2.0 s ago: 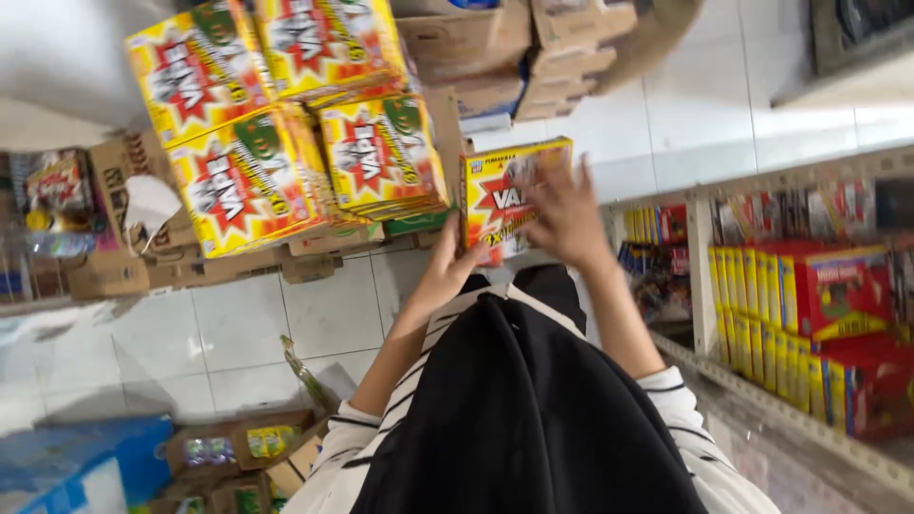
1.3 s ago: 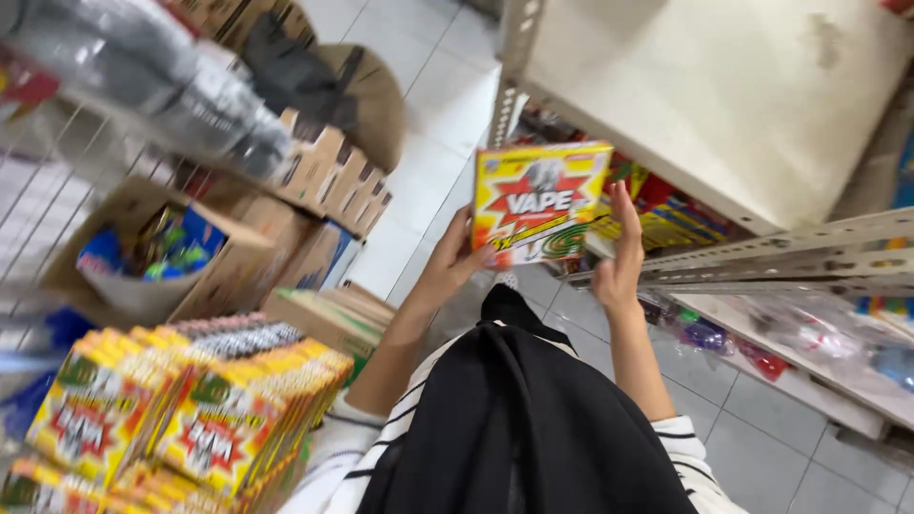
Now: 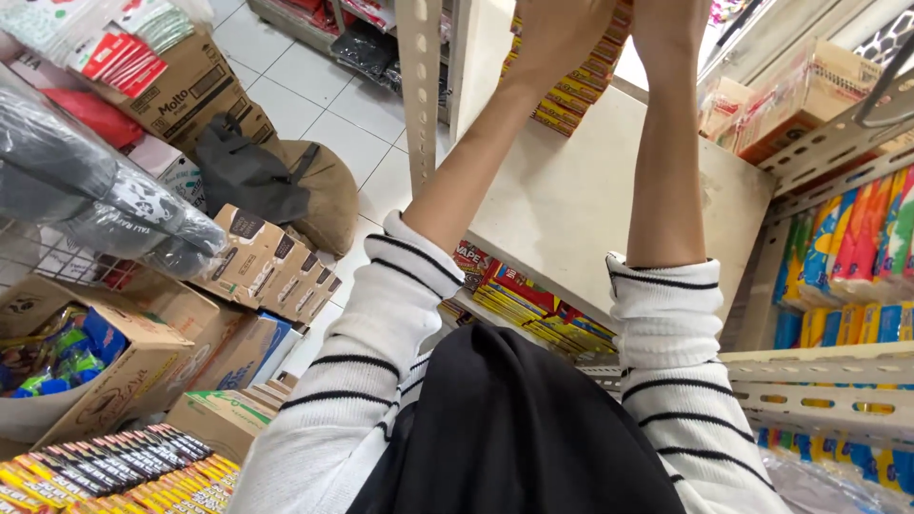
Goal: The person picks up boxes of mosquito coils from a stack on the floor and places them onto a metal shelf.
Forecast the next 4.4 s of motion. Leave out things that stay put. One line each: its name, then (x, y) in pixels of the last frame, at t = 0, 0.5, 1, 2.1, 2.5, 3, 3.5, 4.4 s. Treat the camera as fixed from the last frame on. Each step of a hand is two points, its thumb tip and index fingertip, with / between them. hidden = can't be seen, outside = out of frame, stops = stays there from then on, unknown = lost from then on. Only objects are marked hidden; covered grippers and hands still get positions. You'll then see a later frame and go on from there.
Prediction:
yellow VAPE mosquito coil box: outside outside outside outside outside outside (220, 466) (430, 276)

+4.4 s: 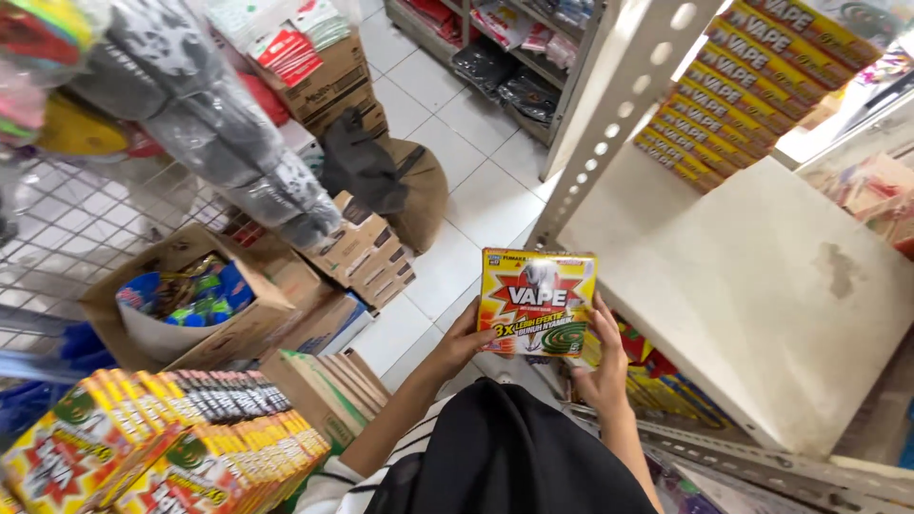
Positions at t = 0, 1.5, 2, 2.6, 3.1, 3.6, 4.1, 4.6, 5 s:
yellow VAPE mosquito coil box: (536, 304) (839, 25) hidden hidden hidden hidden hidden hidden hidden
left hand: (493, 333)/(495, 294) (776, 112)/(790, 12) (655, 236)/(685, 199) (237, 458)/(224, 442) outside outside outside outside outside
right hand: (571, 351)/(598, 308) (859, 44)/outside unknown

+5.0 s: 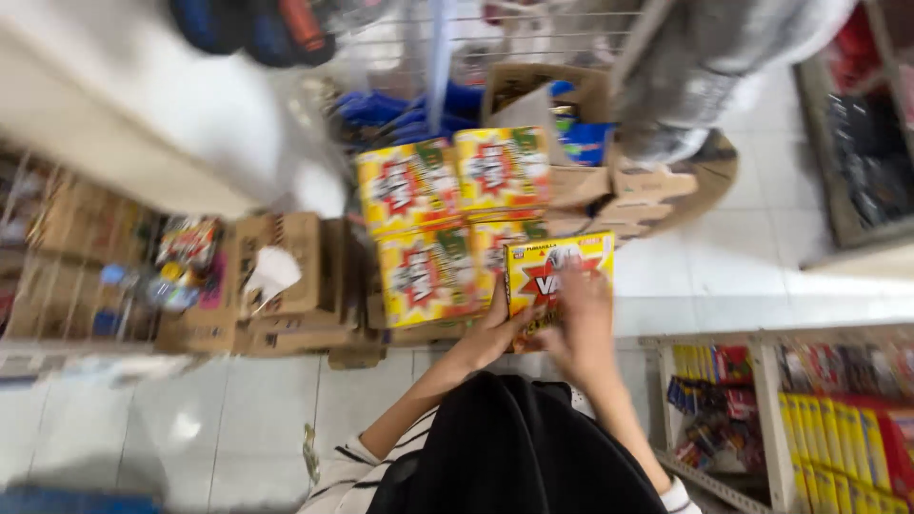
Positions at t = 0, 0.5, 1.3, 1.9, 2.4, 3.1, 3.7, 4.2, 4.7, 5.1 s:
yellow VAPE mosquito coil box: (560, 288) (786, 347) outside outside outside hidden hidden hidden hidden hidden
yellow VAPE mosquito coil box: (500, 246) (500, 246) (500, 246) (500, 246) (500, 246) (500, 246) (500, 246) (500, 246) (500, 246) (523, 286)
left hand: (530, 314)/(508, 273) (737, 340)/(740, 305) outside outside outside outside (766, 369)/(769, 336) (507, 366)/(494, 341) (470, 372)/(453, 353) (521, 329)/(511, 317)
right hand: (533, 332)/(554, 281) (754, 356)/(813, 318) outside outside outside outside (758, 418)/(740, 377) (587, 348)/(572, 323) (511, 288)/(504, 264) (522, 294)/(530, 258)

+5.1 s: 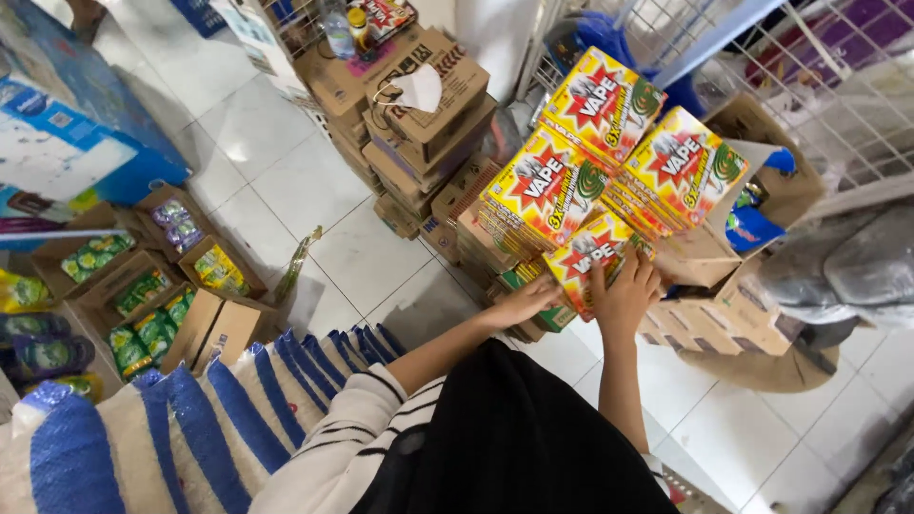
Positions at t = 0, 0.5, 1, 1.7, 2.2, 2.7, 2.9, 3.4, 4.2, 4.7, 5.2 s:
yellow VAPE mosquito coil box: (597, 263) (632, 337) outside outside hidden hidden hidden hidden hidden hidden hidden
yellow VAPE mosquito coil box: hidden (614, 248) (614, 248) (614, 248) (614, 248) (614, 248) (614, 248) (614, 248) (645, 312) (668, 370) outside
left hand: (560, 289)/(558, 278) (575, 342)/(580, 309) (747, 485)/(766, 467) outside unknown
right hand: (595, 262)/(632, 244) (578, 361)/(608, 327) (735, 510)/(806, 505) outside unknown

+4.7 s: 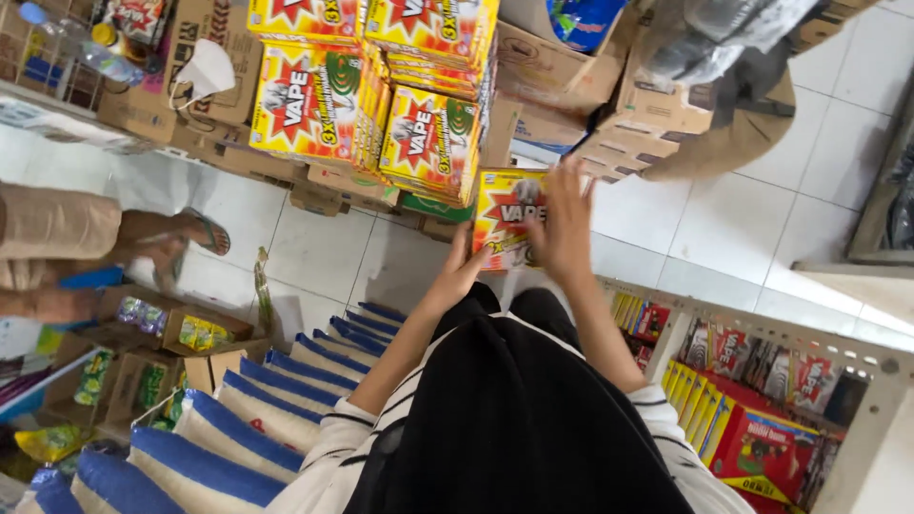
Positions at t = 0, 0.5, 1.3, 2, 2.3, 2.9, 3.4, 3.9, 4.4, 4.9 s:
yellow VAPE mosquito coil box: (516, 218) (667, 328) outside hidden hidden hidden hidden hidden hidden hidden
yellow VAPE mosquito coil box: (428, 138) (428, 138) (428, 138) (428, 138) (428, 138) (428, 138) (428, 138) (428, 138) (428, 138) (431, 160)
left hand: (487, 252)/(478, 221) (602, 328)/(606, 297) outside unknown
right hand: (523, 219)/(545, 173) (700, 358)/(743, 320) outside outside unknown

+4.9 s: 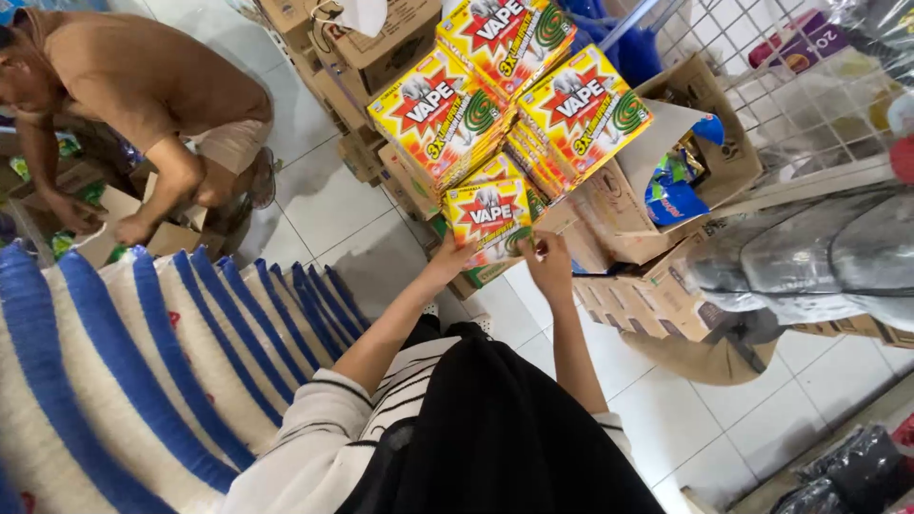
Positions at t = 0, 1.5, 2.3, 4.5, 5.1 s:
yellow VAPE mosquito coil box: (488, 221) (539, 71) (593, 315) hidden hidden
left hand: (477, 244)/(466, 226) (473, 90)/(513, 74) (545, 282)/(576, 276) outside (551, 374)/(579, 367)
right hand: (524, 244)/(537, 237) (492, 107)/(523, 58) (577, 359)/(634, 376) outside outside

